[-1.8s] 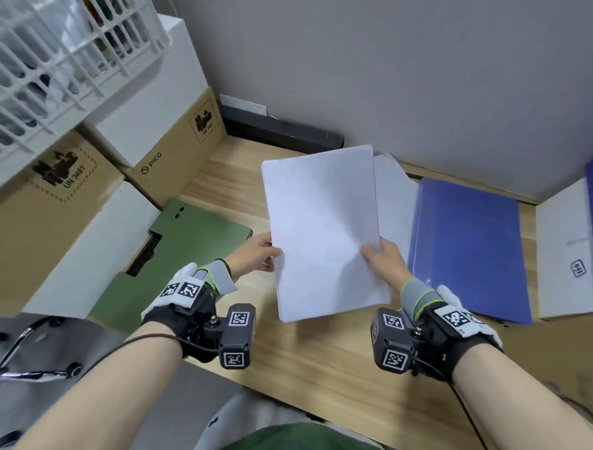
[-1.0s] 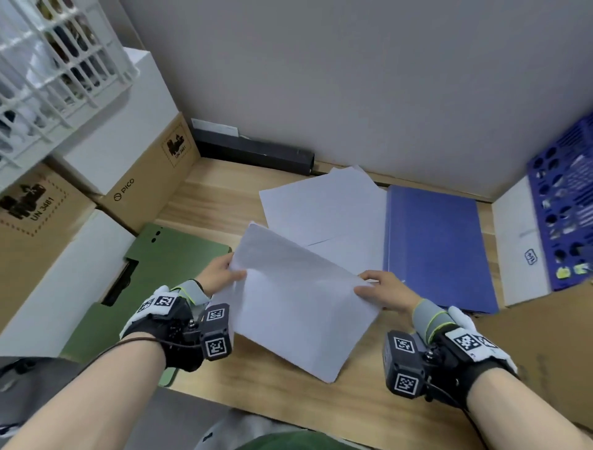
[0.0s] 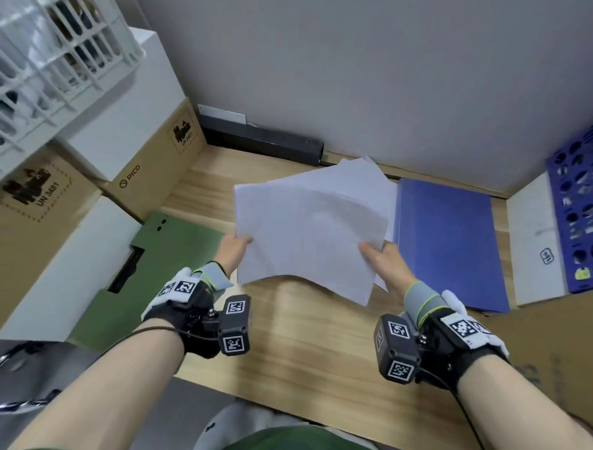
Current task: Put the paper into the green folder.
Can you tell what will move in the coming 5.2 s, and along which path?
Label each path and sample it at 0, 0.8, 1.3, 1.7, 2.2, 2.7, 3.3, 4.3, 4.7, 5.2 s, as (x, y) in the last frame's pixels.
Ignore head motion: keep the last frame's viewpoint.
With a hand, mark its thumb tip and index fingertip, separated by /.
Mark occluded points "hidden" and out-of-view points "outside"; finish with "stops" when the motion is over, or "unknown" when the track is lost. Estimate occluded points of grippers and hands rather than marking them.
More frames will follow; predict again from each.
stack of white paper: (310, 237) (295, 278) (274, 304) (244, 311) (213, 301) (218, 305) (296, 325) (377, 301) (333, 274) (187, 274)
green folder: (153, 274) (153, 274) (153, 274) (153, 274) (124, 271) (133, 272) (233, 282) (318, 265) (273, 341) (280, 268)
left hand: (249, 241)/(255, 232) (255, 286)/(267, 267) (240, 307)/(250, 285) (169, 276)/(176, 266) (125, 269)/(139, 264) (125, 270)/(131, 273) (226, 289)/(229, 293) (307, 270)/(301, 279) (275, 278)/(291, 280) (144, 277)/(155, 273)
right hand: (360, 243)/(354, 242) (356, 284)/(349, 276) (297, 302)/(291, 297) (266, 302)/(266, 301) (231, 298)/(237, 299) (235, 302)/(240, 302) (315, 332)/(319, 335) (414, 302)/(406, 289) (349, 265)/(345, 255) (214, 267)/(214, 259)

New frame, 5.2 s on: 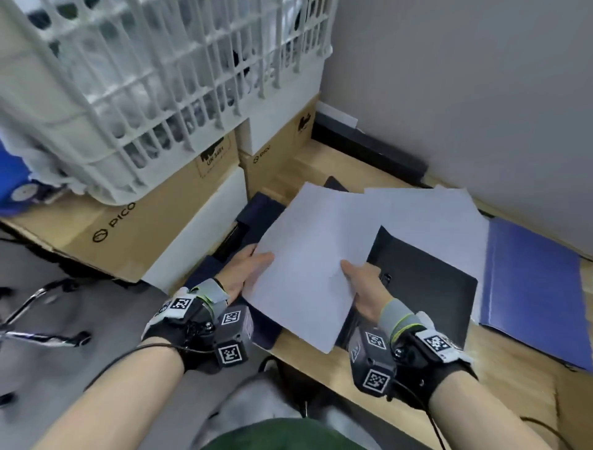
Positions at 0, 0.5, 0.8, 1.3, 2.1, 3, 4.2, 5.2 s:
stack of white paper: (313, 262) (378, 313) (440, 330) (451, 330) (441, 314) (445, 305) (441, 310) (425, 291)
green folder: (412, 278) (347, 258) (362, 255) (362, 255) (362, 255) (362, 255) (362, 255) (340, 271)
left hand: (280, 255)/(277, 253) (302, 275)/(305, 268) (360, 282)/(364, 278) (390, 294)/(385, 273) (392, 285)/(387, 272) (392, 284)/(394, 269) (391, 285)/(382, 269) (276, 247)/(274, 234)
right hand: (341, 262)/(336, 253) (401, 323)/(395, 318) (459, 345)/(451, 341) (459, 339)/(451, 335) (453, 326)/(445, 324) (457, 315)/(449, 309) (462, 322)/(462, 320) (384, 302)/(395, 300)

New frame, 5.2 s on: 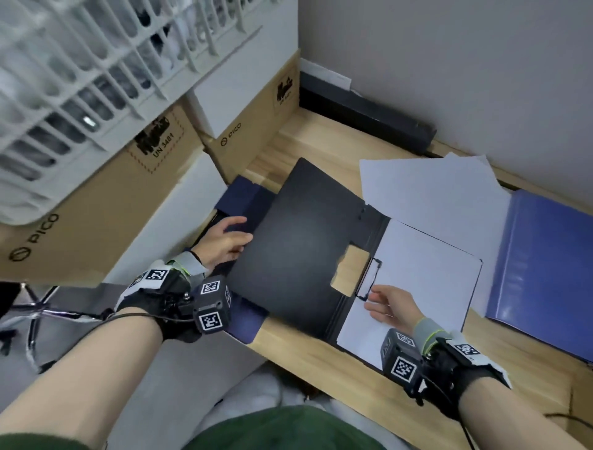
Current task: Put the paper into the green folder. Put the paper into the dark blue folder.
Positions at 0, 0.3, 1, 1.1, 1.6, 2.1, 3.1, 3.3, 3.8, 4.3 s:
green folder: (324, 260) (334, 253) (406, 308) (406, 309) (398, 307) (393, 259) (535, 272) (547, 266) (560, 269) (558, 266)
left hand: (250, 238)/(250, 222) (285, 232)/(290, 219) (387, 252)/(386, 279) (378, 247)/(381, 275) (356, 291)/(354, 293) (358, 268)/(355, 265) (494, 269)/(481, 246) (491, 274)/(499, 248) (501, 272)/(500, 252) (425, 264)/(432, 257)
right hand: (374, 293)/(386, 292) (371, 284)/(380, 290) (469, 359)/(454, 353) (468, 364)/(455, 358) (466, 356)/(448, 358) (435, 340)/(420, 339) (540, 343)/(539, 347) (541, 336)/(539, 337) (532, 329)/(522, 330) (492, 323)/(481, 318)

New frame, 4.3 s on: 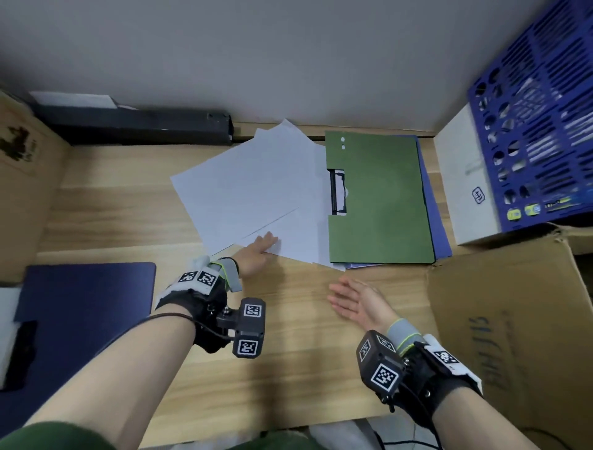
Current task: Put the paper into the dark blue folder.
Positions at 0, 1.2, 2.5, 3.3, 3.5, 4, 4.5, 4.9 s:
loose white paper sheets: (259, 197) (261, 218) (270, 224) (269, 230) (232, 258) (211, 324) (201, 345) (212, 344)
left hand: (273, 256)/(281, 243) (232, 254)/(238, 241) (262, 201)/(253, 200) (257, 202)/(238, 204) (210, 225)/(189, 227) (196, 280)/(181, 294) (191, 289)/(162, 305) (181, 321)/(185, 304)
right hand: (347, 278)/(338, 279) (297, 225)/(297, 213) (313, 222)/(309, 212) (319, 224)/(318, 213) (325, 230)/(325, 220) (297, 268)/(302, 256) (281, 288)/(284, 280) (295, 297)/(297, 286)

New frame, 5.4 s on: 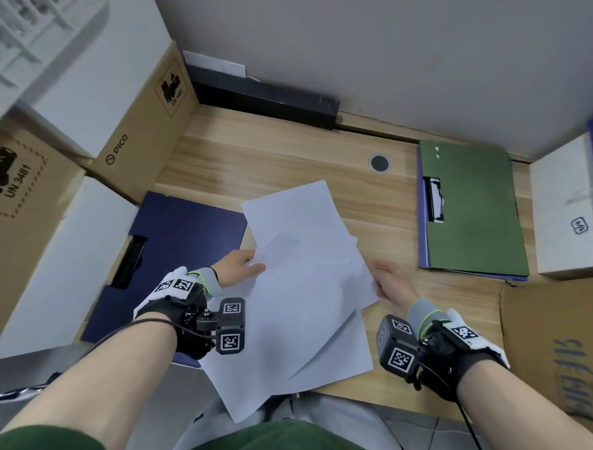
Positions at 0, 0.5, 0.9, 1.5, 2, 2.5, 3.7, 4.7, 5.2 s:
loose white paper sheets: (296, 297) (293, 298) (307, 291) (315, 302) (322, 272) (312, 293) (332, 299) (374, 228) (369, 235)
left hand: (265, 265)/(265, 266) (263, 260)/(265, 263) (249, 251)/(251, 253) (279, 271)/(279, 271) (280, 246)/(275, 238) (277, 293)/(278, 278) (297, 284)/(303, 270) (344, 240)/(346, 222) (334, 238)/(326, 201)
right hand: (370, 272)/(370, 263) (359, 280)/(351, 277) (387, 299)/(382, 297) (385, 323)/(379, 317) (391, 314)/(387, 309) (354, 312)/(349, 311) (382, 322)/(370, 311) (419, 243)/(419, 229) (418, 236)/(419, 210)

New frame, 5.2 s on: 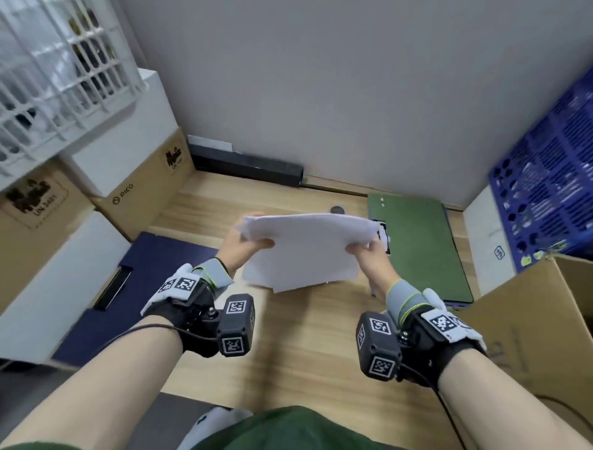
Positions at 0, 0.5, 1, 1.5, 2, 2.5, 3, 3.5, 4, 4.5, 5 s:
loose white paper sheets: (308, 249) (297, 218) (283, 236) (319, 250) (306, 262) (310, 263) (281, 246) (289, 319) (272, 313) (214, 305) (211, 297)
dark blue clip folder: (139, 289) (139, 289) (139, 289) (139, 289) (139, 289) (139, 289) (139, 289) (139, 289) (139, 289) (153, 285) (152, 289)
left hand: (276, 247)/(272, 221) (265, 214)/(261, 203) (247, 239)/(237, 238) (248, 262)/(241, 248) (245, 276)/(249, 260) (235, 274)/(229, 261) (264, 268)/(259, 266) (259, 322)/(261, 311) (220, 304)/(235, 297) (138, 289)/(143, 282) (139, 283)/(150, 282)
right hand: (347, 248)/(349, 231) (344, 227)/(339, 222) (339, 270)/(340, 263) (371, 263)/(369, 254) (362, 262)/(359, 247) (357, 269)/(350, 269) (325, 276)/(320, 266) (323, 307)/(315, 306) (303, 307)/(293, 306) (249, 299)/(244, 297) (237, 290)/(235, 295)

